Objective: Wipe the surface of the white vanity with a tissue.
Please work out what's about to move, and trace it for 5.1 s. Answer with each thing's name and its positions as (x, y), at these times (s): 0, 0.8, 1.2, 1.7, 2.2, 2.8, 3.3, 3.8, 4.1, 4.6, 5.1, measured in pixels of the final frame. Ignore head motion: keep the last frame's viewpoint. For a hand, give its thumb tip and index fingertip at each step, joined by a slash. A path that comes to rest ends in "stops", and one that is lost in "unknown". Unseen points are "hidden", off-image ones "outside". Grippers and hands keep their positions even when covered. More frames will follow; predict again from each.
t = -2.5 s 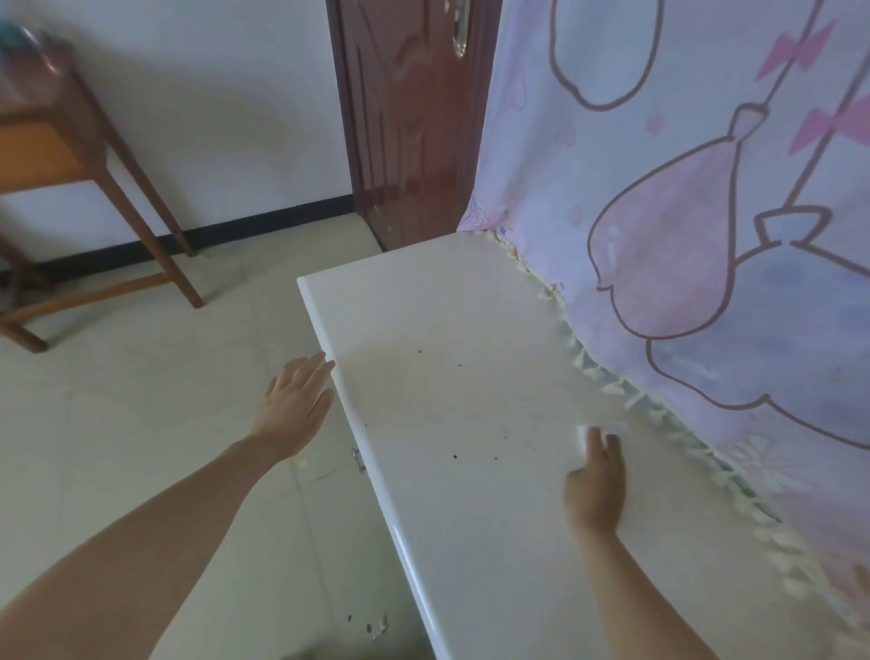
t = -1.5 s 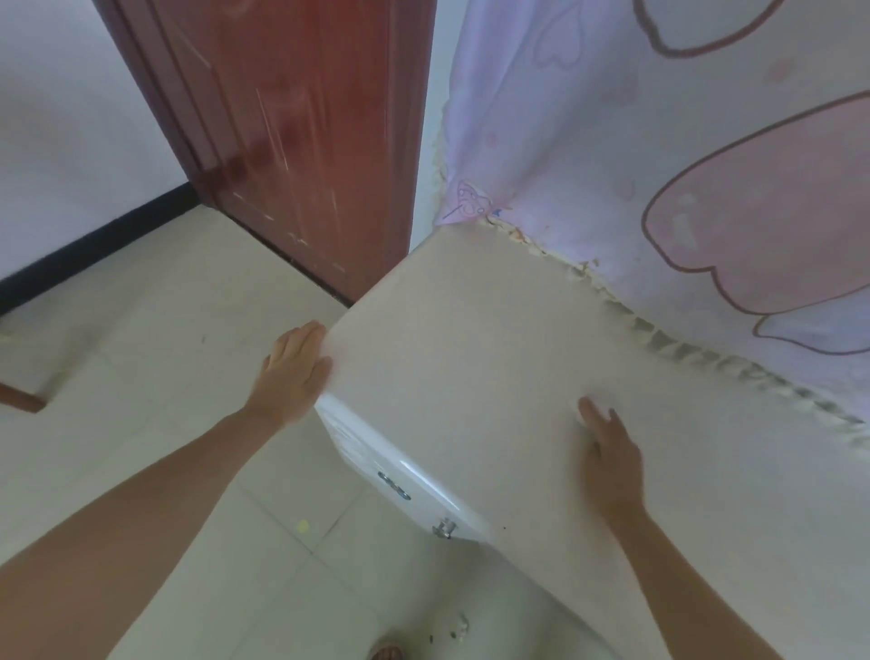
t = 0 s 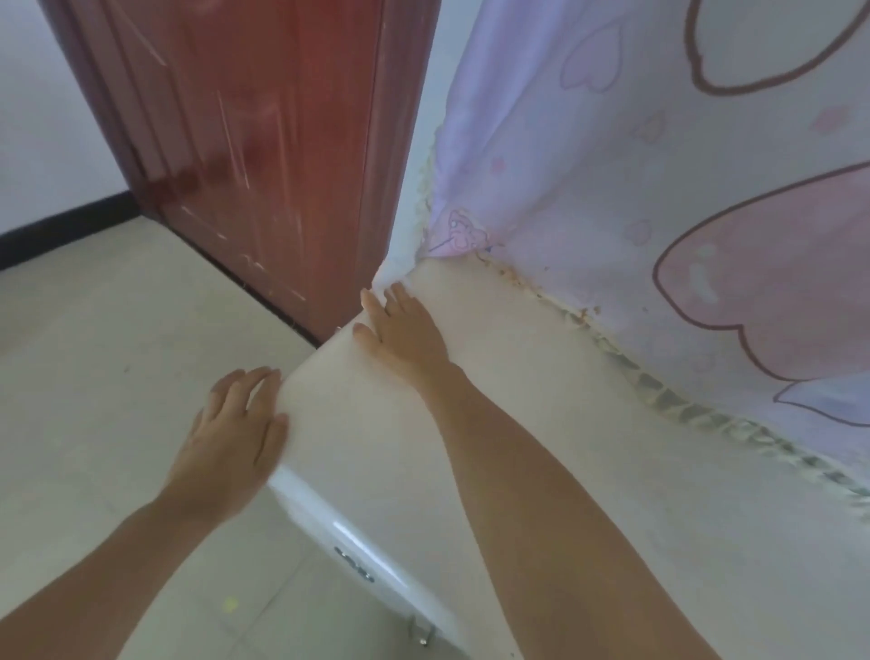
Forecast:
white tissue: (385, 290) (786, 576) outside outside outside outside outside outside outside hidden hidden
left hand: (284, 413)/(272, 387) (640, 577)/(607, 519) outside/(825, 655) outside outside outside outside outside unknown
right hand: (358, 322)/(368, 291) (802, 641)/(781, 561) outside outside outside outside outside outside unknown

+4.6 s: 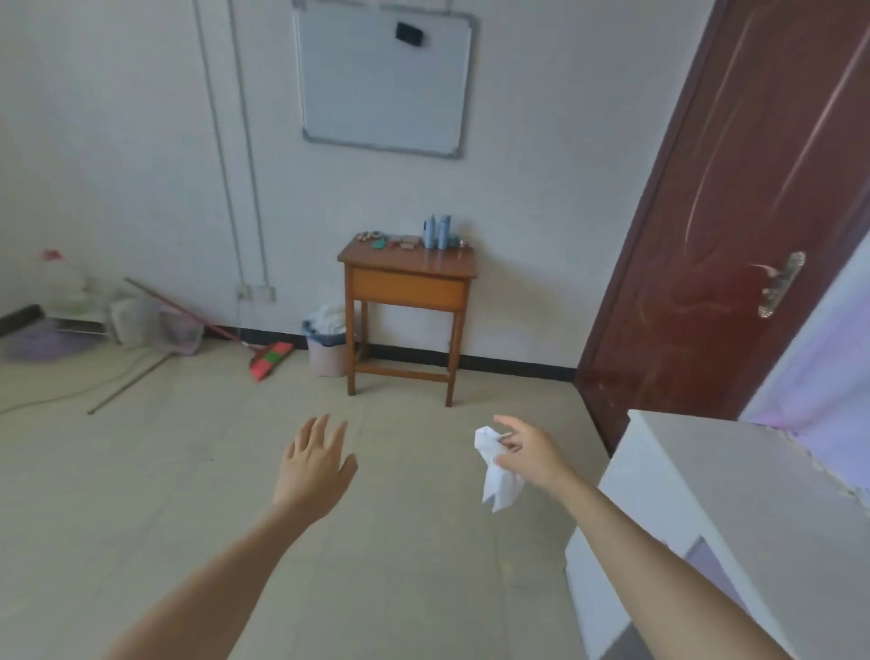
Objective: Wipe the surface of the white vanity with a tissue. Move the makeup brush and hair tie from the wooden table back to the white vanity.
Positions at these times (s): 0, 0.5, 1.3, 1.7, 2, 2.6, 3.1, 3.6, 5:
white tissue: (498, 468) (315, 385) (231, 280) (211, 269) (231, 272) (297, 266) (304, 261) (318, 261) hidden
left hand: (353, 445)/(342, 407) (127, 399)/(111, 368) (139, 259)/(134, 255) (105, 234)/(108, 230) (151, 245)/(149, 238) (231, 236)/(228, 232) (250, 237)/(249, 235) (278, 241)/(276, 242) (341, 228)/(343, 227)
right hand: (501, 463)/(493, 423) (293, 371)/(292, 367) (219, 262)/(220, 260) (200, 255)/(198, 246) (222, 257)/(221, 251) (294, 255)/(295, 250) (301, 250)/(300, 247) (322, 248)/(327, 249) (373, 233)/(375, 232)

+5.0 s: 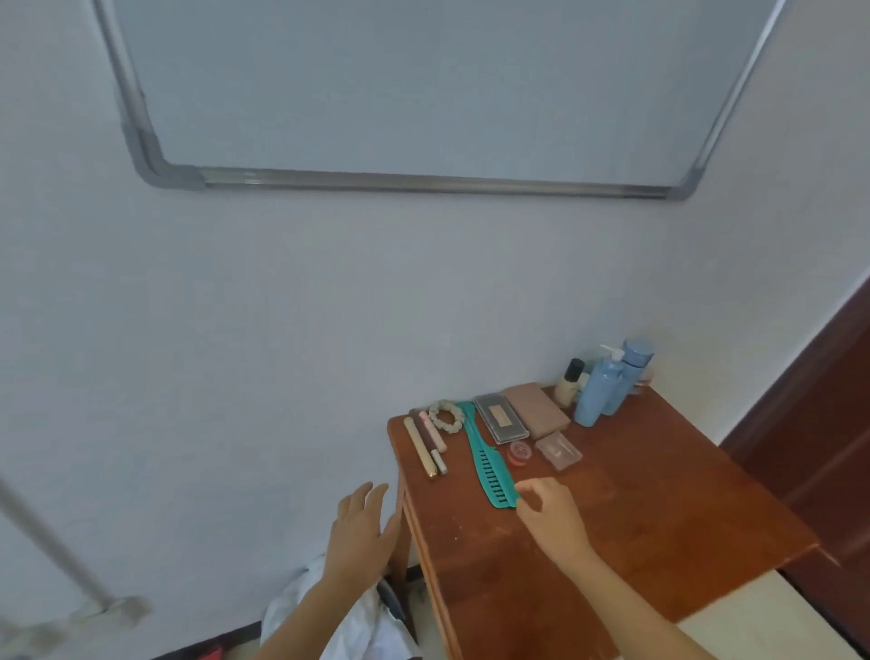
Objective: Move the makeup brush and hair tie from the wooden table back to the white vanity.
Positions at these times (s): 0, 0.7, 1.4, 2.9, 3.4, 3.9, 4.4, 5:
gold and brown makeup brushes: (424, 444) (424, 444) (420, 435) (466, 376) (654, 509) hidden hidden hidden
pink makeup stick: (434, 431) (434, 431) (433, 420) (538, 401) outside hidden hidden hidden
beige hair tie: (446, 416) (446, 416) hidden (544, 396) outside hidden hidden hidden
left hand: (392, 503)/(381, 473) (439, 465)/(416, 446) (437, 447)/(408, 422) (466, 392)/(465, 386) (622, 527)/(640, 497) unknown
right hand: (517, 495)/(511, 479) (475, 446)/(464, 437) (441, 426)/(424, 398) (540, 408)/(534, 374) outside/(826, 659) unknown

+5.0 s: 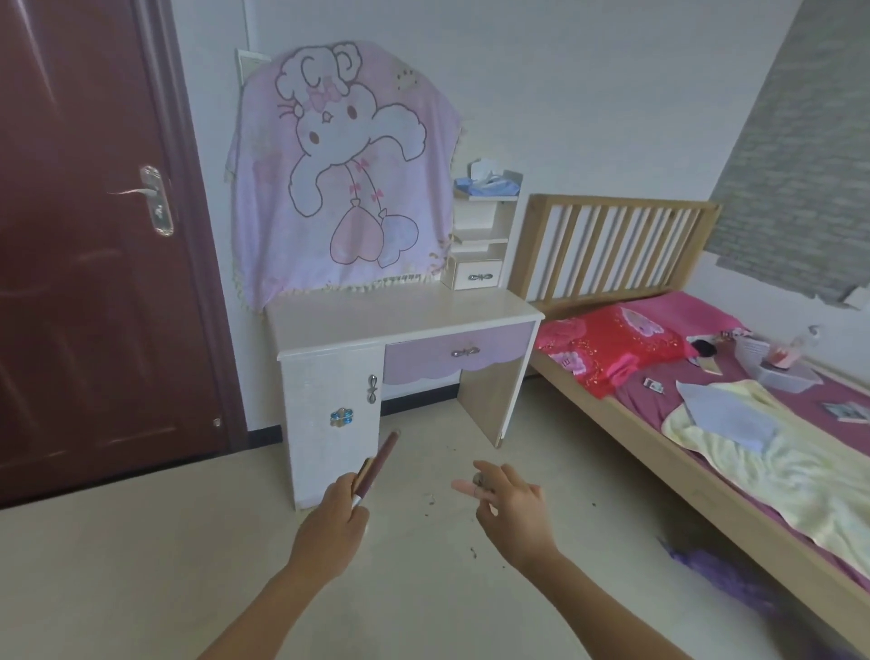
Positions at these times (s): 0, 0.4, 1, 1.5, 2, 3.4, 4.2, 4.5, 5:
gold and brown makeup brushes: (372, 469) (407, 373) (331, 325) (306, 312) (294, 293) (290, 290) (290, 287) (290, 287) hidden
pink makeup stick: (474, 491) (484, 380) (390, 314) (352, 302) (334, 286) (297, 286) (299, 273) (300, 268) hidden
beige hair tie: (483, 480) (487, 376) (399, 326) (354, 301) hidden hidden hidden (313, 265) hidden
left hand: (354, 502)/(361, 483) (399, 396)/(394, 382) (328, 346)/(325, 340) (304, 328)/(298, 327) (294, 308)/(285, 309) (286, 298)/(286, 307) (249, 289)/(244, 293) (227, 297)/(215, 308) (174, 334)/(132, 339)
right hand: (488, 506)/(473, 468) (494, 391)/(481, 372) (399, 330)/(385, 313) (365, 318)/(352, 308) (341, 298)/(334, 292) (312, 297)/(302, 285) (290, 281)/(284, 280) (258, 286)/(249, 285) (197, 310)/(174, 302)

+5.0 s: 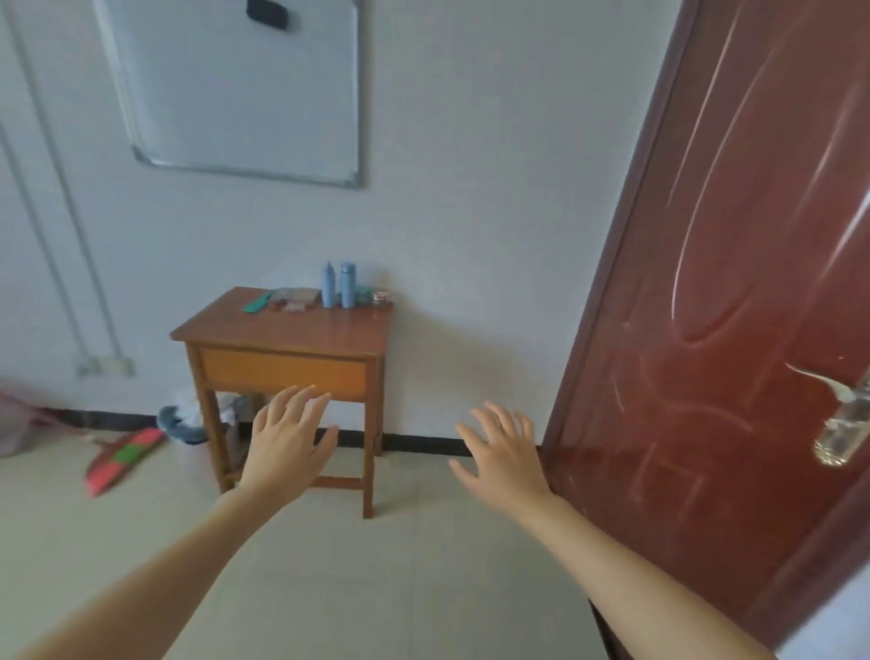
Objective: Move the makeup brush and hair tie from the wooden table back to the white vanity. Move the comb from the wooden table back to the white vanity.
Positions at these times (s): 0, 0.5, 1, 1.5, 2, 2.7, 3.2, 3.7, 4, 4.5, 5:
teal wide-tooth comb: (258, 302) (258, 302) (258, 302) (258, 302) (258, 302) (258, 302) (258, 302) (258, 302) (259, 297) (243, 295) (235, 276)
teal rat-tail comb: hidden hidden hidden hidden hidden (249, 290) (254, 295) (256, 283) (270, 276) (268, 278) (261, 277)
left hand: (337, 420)/(329, 391) outside outside (107, 249)/(94, 230) (122, 236)/(116, 228) (213, 286)/(213, 282) (221, 303)/(226, 311) (242, 299)/(240, 295) (259, 302)/(254, 295) (240, 301)/(234, 295) (227, 286)/(222, 273)
right hand: (455, 459)/(465, 435) (106, 365)/(94, 321) (224, 277)/(217, 242) (224, 254)/(223, 237) (216, 242)/(218, 231) (246, 293)/(250, 297) (247, 301)/(258, 298) (255, 293)/(267, 282) (270, 288)/(282, 273) (269, 291)/(279, 275) (263, 289)/(271, 273)

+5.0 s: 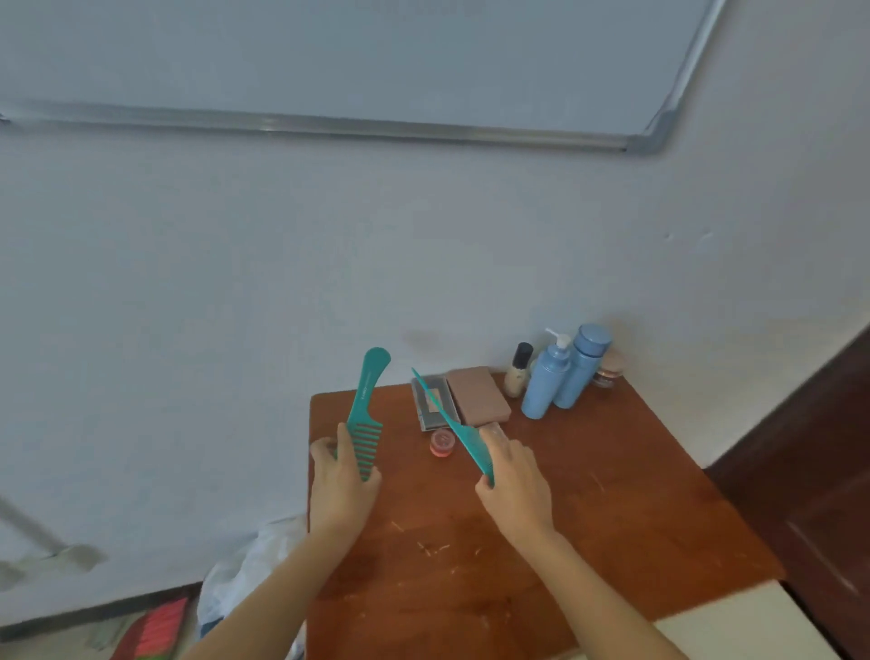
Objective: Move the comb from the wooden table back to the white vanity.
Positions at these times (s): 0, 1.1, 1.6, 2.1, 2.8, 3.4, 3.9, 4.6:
teal wide-tooth comb: (364, 415) outside hidden hidden hidden hidden hidden hidden
left hand: (373, 465)/(338, 420) outside unknown

